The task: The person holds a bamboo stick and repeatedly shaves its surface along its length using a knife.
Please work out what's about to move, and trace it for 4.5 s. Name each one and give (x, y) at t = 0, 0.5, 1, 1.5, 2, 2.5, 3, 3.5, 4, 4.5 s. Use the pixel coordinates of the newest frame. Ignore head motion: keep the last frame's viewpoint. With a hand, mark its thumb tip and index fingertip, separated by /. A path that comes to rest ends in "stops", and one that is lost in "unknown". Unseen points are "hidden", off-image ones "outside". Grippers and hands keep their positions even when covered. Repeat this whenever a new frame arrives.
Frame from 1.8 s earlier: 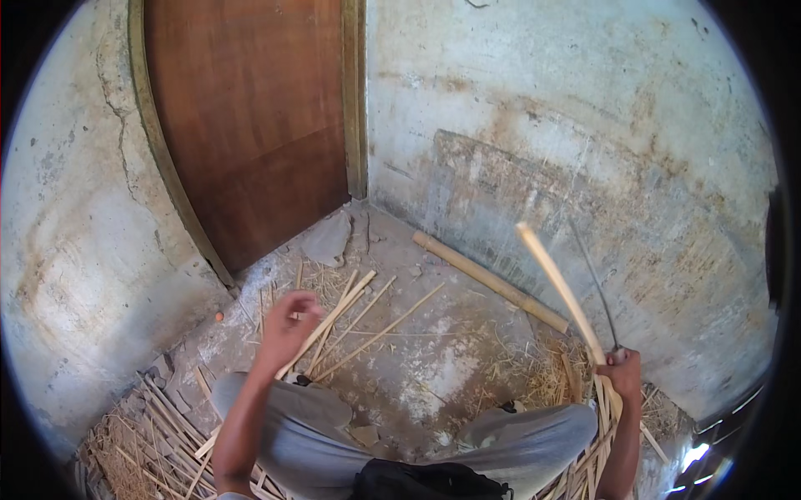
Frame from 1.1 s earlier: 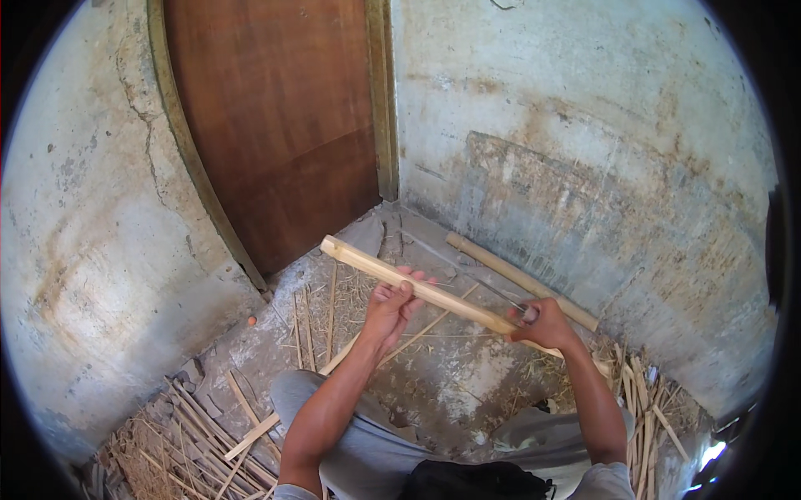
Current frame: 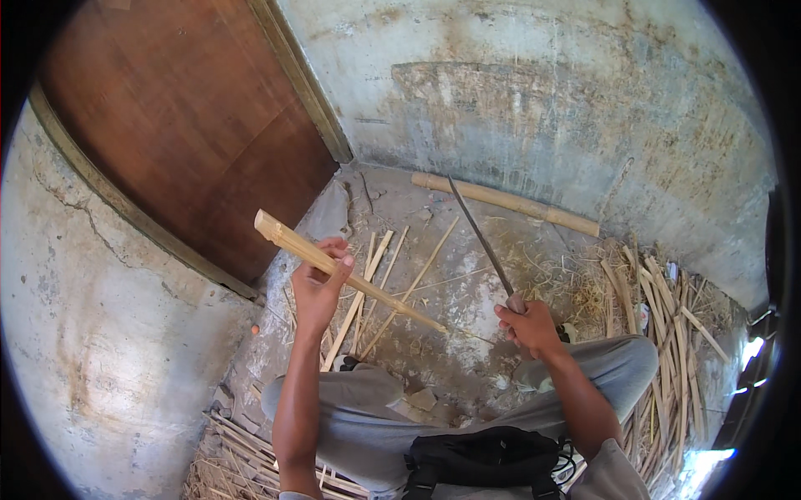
split bamboo stick: (363, 286) (354, 285) (359, 284) (365, 300) (360, 304) (354, 305) (355, 304) (357, 309) stops
long-bladed knife: (491, 255) (472, 278) (441, 308) (388, 303) (373, 310) (373, 315) (356, 312) (382, 316) (395, 315) (395, 315)
left hand: (351, 261)/(343, 247) (312, 231)/(314, 245) (327, 232)/(330, 254) (323, 258)/(337, 280) (314, 267)/(328, 289) (308, 269)/(312, 270) (303, 265)/(315, 276) (318, 274)/(333, 291) (324, 280)/(335, 290) (321, 279)/(327, 292)
right hand: (499, 308)/(509, 324) (489, 326)/(498, 341) (465, 350)/(481, 369) (423, 348)/(437, 366) (408, 362)/(427, 372) (409, 364)/(429, 373) (400, 375)/(422, 375) (415, 368)/(427, 369) (427, 362)/(436, 360) (427, 366)/(439, 364)

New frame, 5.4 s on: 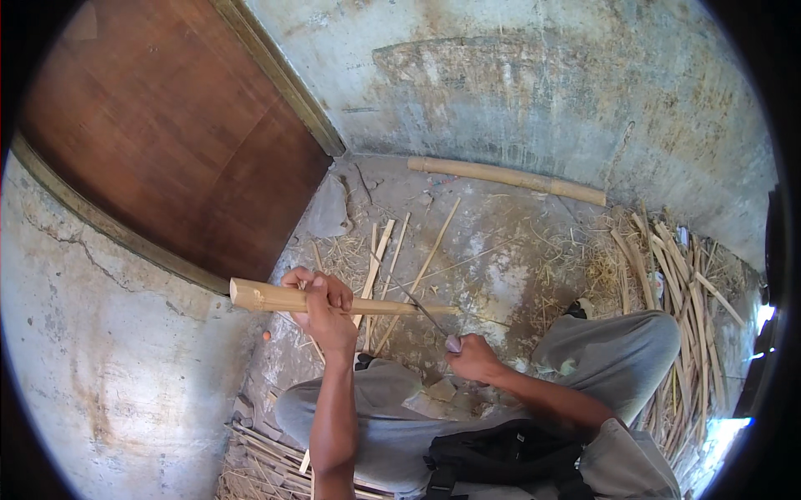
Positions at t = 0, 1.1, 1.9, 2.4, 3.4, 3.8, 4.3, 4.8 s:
long-bladed knife: (421, 309) (364, 305) (401, 310) (404, 310) (454, 312) (471, 319) (438, 317) (406, 320)
left hand: (321, 279)/(311, 274) (321, 293)/(319, 323) (312, 288)/(312, 316) (288, 276)/(291, 300) (316, 266)/(313, 293) (310, 266)/(306, 292) (318, 284)/(310, 308) (331, 300)/(318, 319)
right hand: (448, 354)/(458, 357) (426, 365)/(436, 360) (438, 359)/(448, 359) (444, 357)/(454, 356) (477, 350)/(487, 350) (492, 362)/(497, 355) (469, 355)/(472, 355) (447, 361)/(457, 360)

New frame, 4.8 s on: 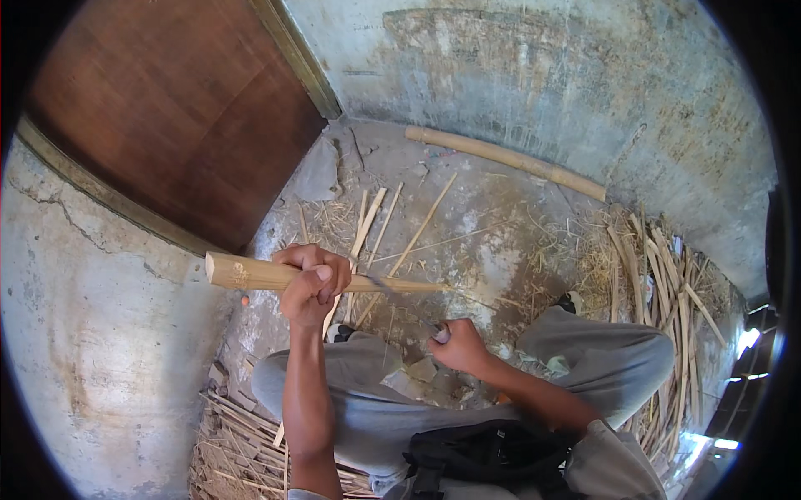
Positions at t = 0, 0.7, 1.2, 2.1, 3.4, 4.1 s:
split bamboo stick: (358, 284) (360, 282) (359, 291) (361, 288) (346, 273) (347, 278)
long-bladed knife: (394, 295) (406, 283) (394, 295) (424, 284) (418, 278) (379, 279)
left hand: (320, 269)/(305, 289) (328, 274)/(309, 290) (325, 282)/(308, 299) (334, 261)/(321, 285) (309, 240)/(299, 267) (313, 251)/(301, 277)
right hand: (434, 343)/(443, 342) (439, 343)/(446, 343) (429, 353)/(439, 351) (438, 337)/(446, 342) (446, 330)/(456, 333) (418, 330)/(427, 331)

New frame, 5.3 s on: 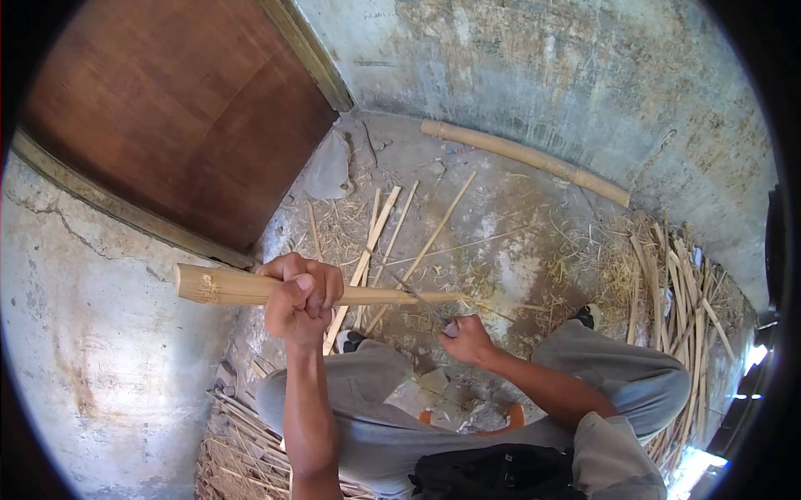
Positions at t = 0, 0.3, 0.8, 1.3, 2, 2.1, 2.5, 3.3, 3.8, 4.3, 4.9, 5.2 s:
split bamboo stick: (354, 295) (365, 296) (364, 307) (360, 300) (364, 337) (370, 337) (340, 315) (354, 311) (371, 317) (370, 330) (374, 328) (383, 336)
long-bladed knife: (414, 296) (482, 310) (483, 314) (418, 284) (385, 290) (365, 280) (436, 298) (429, 272) (382, 282) (396, 288) (405, 293) (427, 291)
left hand: (302, 273)/(291, 301) (324, 276)/(307, 298) (321, 291)/(304, 310) (326, 262)/(312, 290) (340, 346)/(322, 336) (349, 340)/(340, 313) (308, 292)/(278, 273) (306, 265)/(310, 299) (316, 268)/(327, 303) (307, 282)/(324, 317) (305, 286)/(325, 316) (314, 297)/(330, 327)
right hand: (445, 335)/(456, 333) (499, 346)/(503, 344) (492, 358)/(498, 355) (447, 338)/(457, 337) (431, 362)/(452, 365) (421, 358)/(444, 360) (465, 342)/(477, 354) (463, 333)/(463, 346) (433, 351)/(450, 358) (433, 353)/(449, 357) (435, 348)/(452, 347) (443, 344)/(460, 343)

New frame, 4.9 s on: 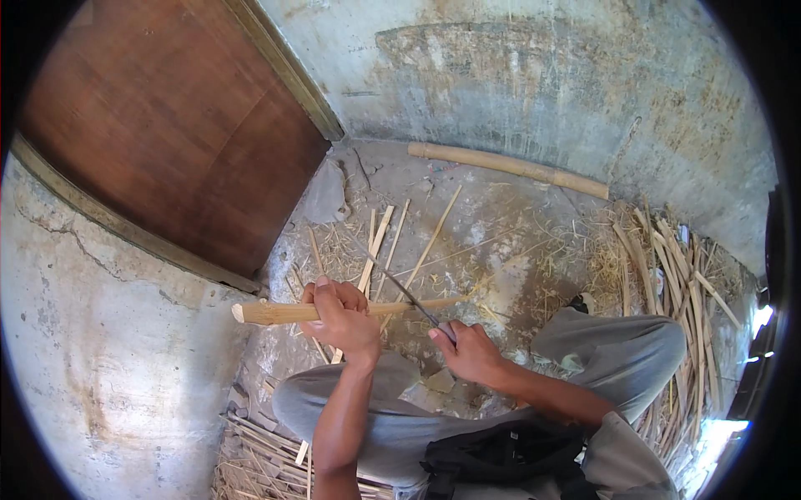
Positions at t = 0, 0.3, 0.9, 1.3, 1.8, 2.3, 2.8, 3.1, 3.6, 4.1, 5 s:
split bamboo stick: (377, 309) (385, 313) (395, 311) (362, 291) (361, 287) (350, 291) (331, 307) (319, 315) (324, 302) (320, 316) (318, 312)
long-bladed knife: (403, 289) (423, 287) (452, 292) (456, 308) (424, 293) (463, 308) (473, 308) (466, 312) (410, 283) (407, 304) (459, 316)
left hand: (317, 277)/(335, 301) (325, 283)/(340, 309) (345, 278)/(354, 308) (302, 254)/(312, 282) (294, 252)/(305, 275) (282, 268)/(291, 293) (240, 280)/(251, 305) (227, 289)/(239, 315) (250, 273)/(267, 295) (241, 292)/(259, 306) (241, 290)/(258, 307)
right hand: (435, 334)/(450, 334) (441, 332)/(458, 332) (466, 324)/(476, 330) (464, 333)/(475, 335) (451, 327)/(463, 329) (475, 337)/(485, 338) (494, 343)/(507, 340) (488, 344)/(500, 340) (442, 317)/(450, 328) (436, 331)/(450, 335) (475, 344)/(488, 344)

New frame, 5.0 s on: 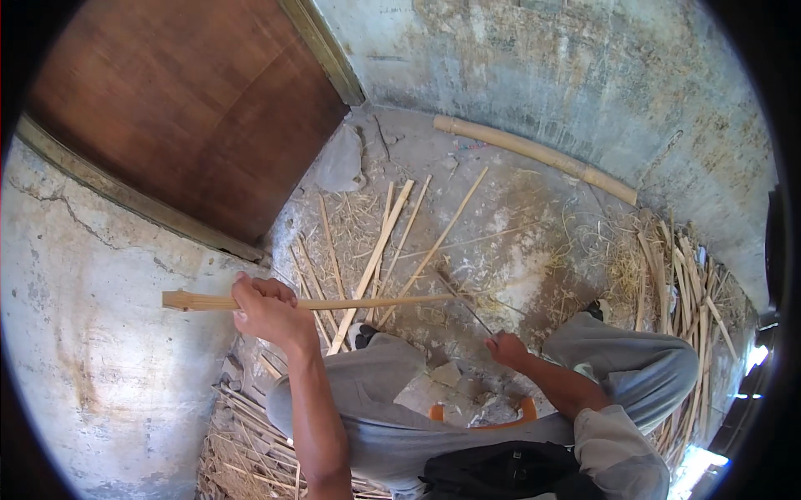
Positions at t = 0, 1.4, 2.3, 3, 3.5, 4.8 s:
split bamboo stick: (328, 305) (304, 286) (576, 226) (576, 264) (559, 258) (595, 262)
long-bladed knife: (469, 309) (505, 257) (685, 188) (679, 203) (661, 212) (673, 210)
left hand: (239, 275)/(257, 296) (173, 326)/(186, 326) (396, 283)/(382, 261) (447, 293)/(437, 259) (429, 278)/(430, 272) (393, 253)/(395, 255)
right hand: (483, 341)/(496, 341) (513, 295)/(516, 313) (680, 205)/(658, 216) (688, 223)/(666, 238) (678, 215)/(658, 232) (687, 221)/(667, 234)

